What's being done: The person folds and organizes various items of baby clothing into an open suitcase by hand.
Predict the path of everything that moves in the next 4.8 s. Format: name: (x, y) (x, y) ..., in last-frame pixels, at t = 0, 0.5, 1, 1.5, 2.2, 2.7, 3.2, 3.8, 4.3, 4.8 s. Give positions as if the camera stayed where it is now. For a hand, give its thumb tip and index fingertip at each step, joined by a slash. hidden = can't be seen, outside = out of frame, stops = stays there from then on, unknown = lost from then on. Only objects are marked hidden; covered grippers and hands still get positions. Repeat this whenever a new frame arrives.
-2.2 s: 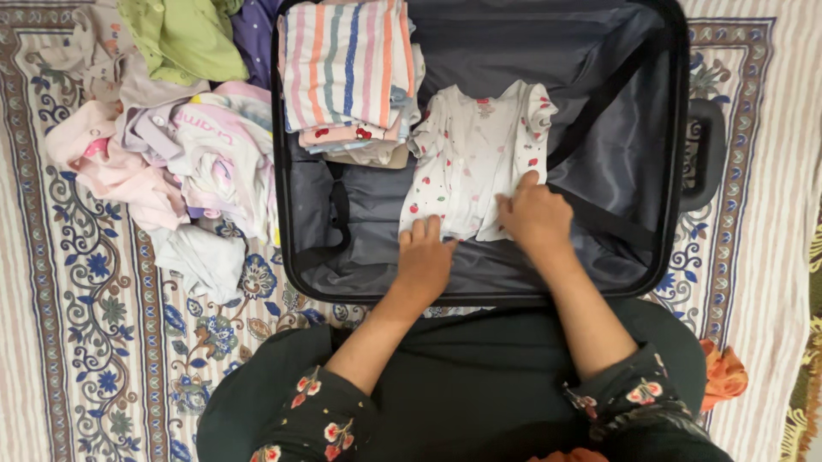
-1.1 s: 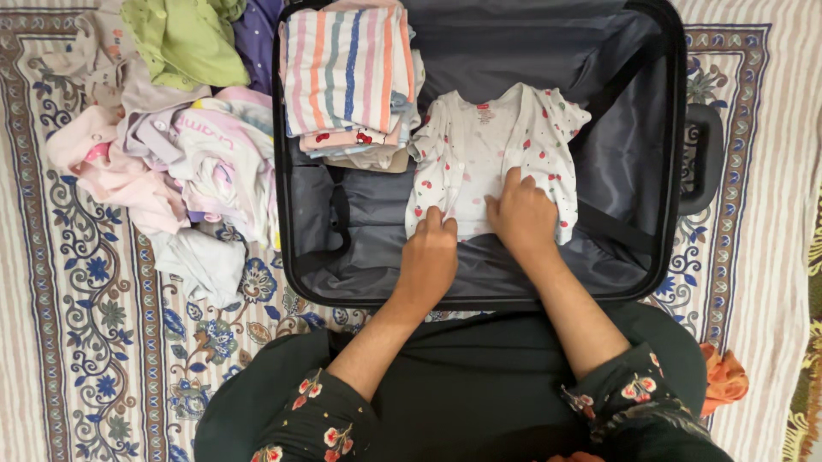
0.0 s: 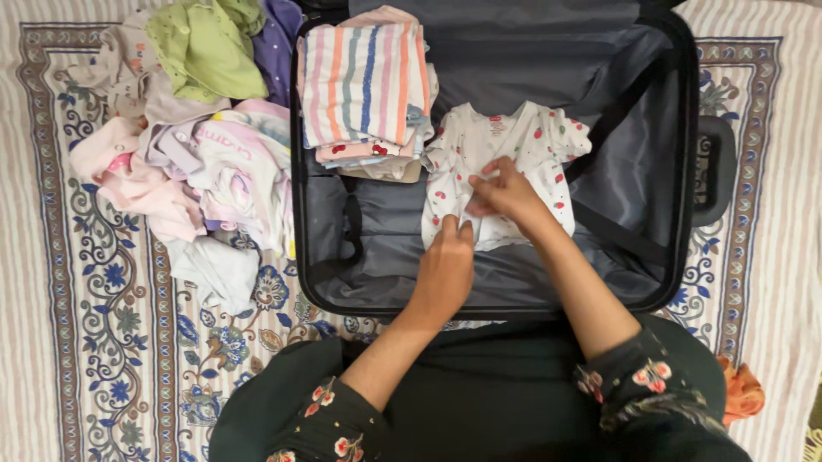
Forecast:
white strawberry-print baby shirt: (501, 169) (501, 172) (509, 165) (517, 171) (518, 174) (517, 174) (514, 173) (524, 179) (528, 181) (517, 198)
left hand: (461, 253)/(468, 228) (491, 268)/(507, 241) (461, 254)/(457, 234) (457, 246)/(451, 232) (520, 282)/(530, 268) (518, 279)/(518, 249) (501, 278)/(493, 269) (501, 269)/(501, 259) (508, 264)/(522, 248) (502, 272)/(504, 252)
right hand: (478, 178)/(485, 172) (523, 149)/(510, 121) (489, 206)/(489, 200) (436, 165)/(446, 142) (566, 128)/(555, 112) (483, 163)/(486, 123) (519, 153)/(525, 129) (553, 242)/(544, 226) (555, 208)/(567, 192) (521, 209)/(558, 175)

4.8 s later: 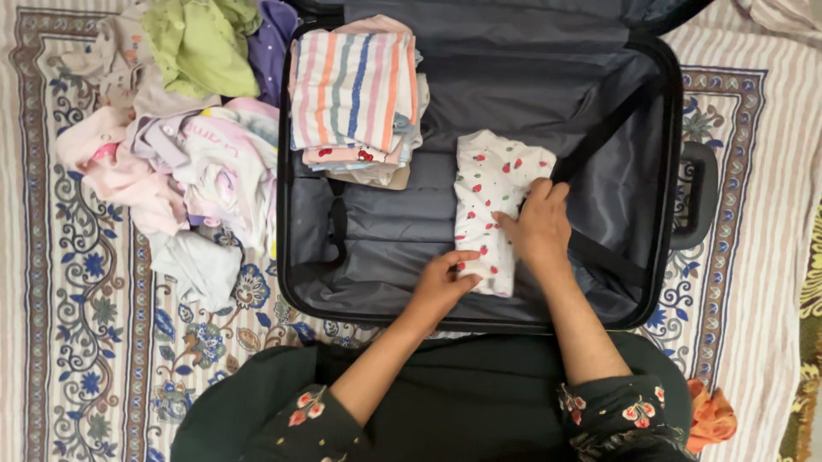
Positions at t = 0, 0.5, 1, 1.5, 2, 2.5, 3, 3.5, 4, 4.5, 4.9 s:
white strawberry-print baby shirt: (492, 208) (437, 215) (453, 221) (437, 196) (444, 201) (455, 211) (461, 209) (465, 213) (458, 216) (468, 216) (473, 206)
left hand: (475, 279)/(479, 260) (400, 280)/(394, 264) (412, 254)/(401, 233) (359, 200)/(341, 190) (385, 223)/(382, 201) (397, 254)/(380, 236) (445, 293)/(439, 275) (415, 235)/(423, 228) (402, 224)/(397, 219) (418, 242)/(419, 233) (416, 241)/(416, 198)
right hand: (496, 219)/(532, 188) (472, 225)/(478, 170) (497, 204)/(495, 193) (514, 174)/(534, 135) (510, 219)/(502, 160) (517, 209)/(522, 172) (429, 244)/(416, 223) (435, 242)/(404, 229) (486, 228)/(472, 219) (518, 196)/(528, 187) (532, 159)/(551, 137)

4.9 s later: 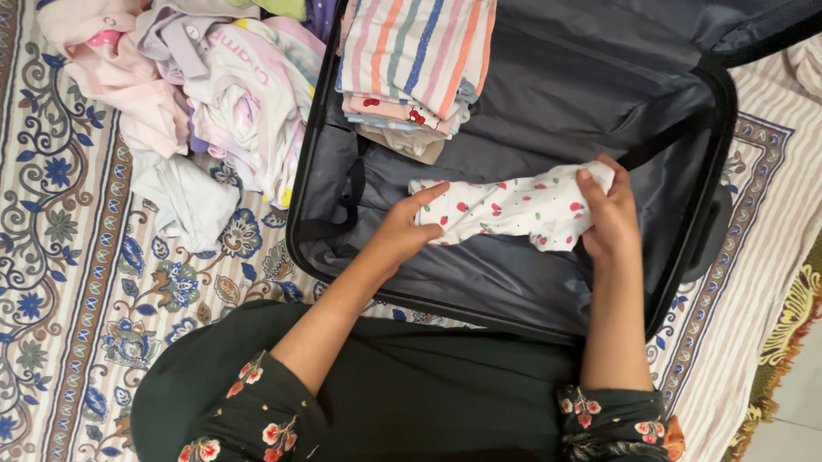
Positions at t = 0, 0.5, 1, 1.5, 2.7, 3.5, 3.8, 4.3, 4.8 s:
white strawberry-print baby shirt: (507, 209) (486, 196) (479, 204) (471, 200) (471, 197) (468, 198) (465, 197) (473, 206) (477, 201)
left hand: (442, 232)/(450, 187) (419, 223)/(421, 163) (419, 229)/(417, 183) (416, 238)/(416, 181) (457, 246)/(459, 196) (434, 259)/(449, 211) (450, 262)/(475, 221) (489, 254)/(490, 191) (481, 220)/(491, 214)
right hand: (580, 176)/(600, 158) (545, 231)/(546, 184) (556, 208)/(558, 188) (537, 190)/(551, 182) (467, 233)/(465, 190) (536, 192)/(560, 164) (522, 194)/(541, 185) (526, 199)/(540, 177) (530, 193)/(542, 162)

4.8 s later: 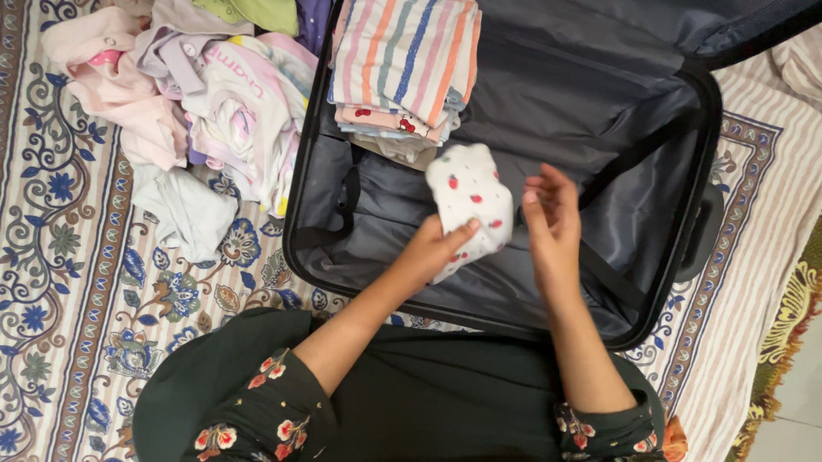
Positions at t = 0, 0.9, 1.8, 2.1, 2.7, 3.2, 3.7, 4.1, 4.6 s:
white strawberry-print baby shirt: (470, 205) (522, 243) (460, 203) (475, 213) (476, 198) (412, 60) (397, 60) (408, 56) (412, 52)
left hand: (475, 224)/(484, 218) (478, 236)/(482, 220) (451, 200)/(447, 179) (465, 240)/(472, 194) (469, 216)/(469, 167) (343, 134)/(308, 93) (330, 136)/(301, 109) (332, 143)/(303, 117) (393, 146)/(385, 122)
right hand: (521, 197)/(532, 166) (573, 236)/(516, 210) (473, 233)/(499, 184) (489, 229)/(489, 188) (494, 206)/(519, 153) (437, 87)/(448, 34) (377, 66)/(401, 10) (390, 53)/(415, 4) (390, 57)/(418, 7)

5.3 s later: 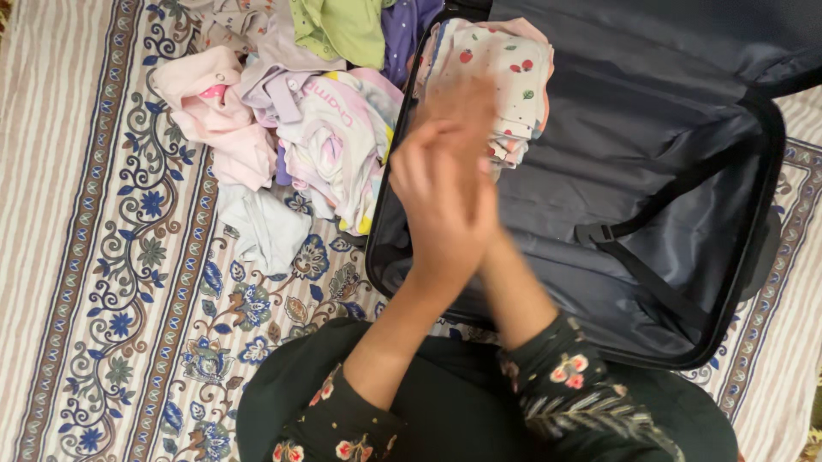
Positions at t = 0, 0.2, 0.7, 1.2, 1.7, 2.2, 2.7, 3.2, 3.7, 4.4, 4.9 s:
white giraffe-print baby tank top: (265, 227) (265, 227) (261, 224) (431, 222) (547, 265) (529, 259) (622, 211) (580, 226) (575, 225) (556, 258) (551, 254)
left hand: (480, 169)/(462, 135) (513, 186)/(512, 140) (510, 176)/(505, 132) (521, 191)/(525, 172) (530, 250)/(523, 225) (512, 248)/(492, 198) (510, 209)/(499, 196) (449, 270)/(448, 247) (474, 252)/(473, 236) (454, 231)/(448, 210) (453, 212)/(440, 206)
right hand: (375, 160)/(390, 114) (301, 258)/(296, 226) (293, 255)/(288, 238) (481, 218)/(472, 185) (559, 252)/(557, 229) (546, 240)/(537, 234) (710, 208)/(705, 184) (645, 251)/(657, 255) (462, 297)/(468, 287) (516, 276)/(505, 270) (542, 205)/(549, 201)

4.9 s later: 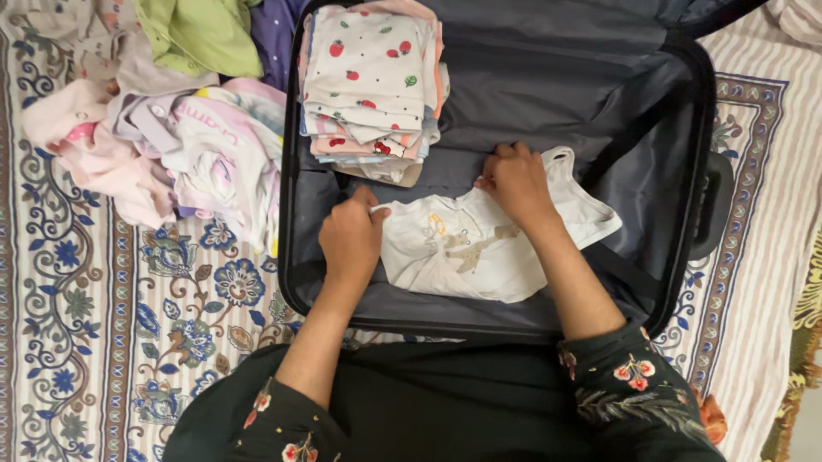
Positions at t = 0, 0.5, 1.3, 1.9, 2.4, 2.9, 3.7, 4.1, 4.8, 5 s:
white giraffe-print baby tank top: (488, 237) (486, 219) (483, 216) (487, 217) (474, 222) (468, 222) (447, 222) (442, 224) stops
left hand: (387, 211)/(371, 207) (371, 199)/(361, 188) (402, 280)/(406, 280) (413, 267)/(415, 267) (448, 299)/(451, 297) (442, 211)/(445, 204) (425, 214)/(432, 188) (405, 206)/(414, 190) (420, 212)/(408, 199) (427, 215)/(423, 204)
right hand: (485, 181)/(491, 176) (537, 137)/(539, 136) (605, 212)/(622, 214) (619, 206)/(624, 198) (571, 223)/(578, 201) (548, 225)/(543, 193) (443, 282)/(419, 252) (419, 286)/(398, 261) (477, 210)/(490, 188) (471, 221)/(474, 190)

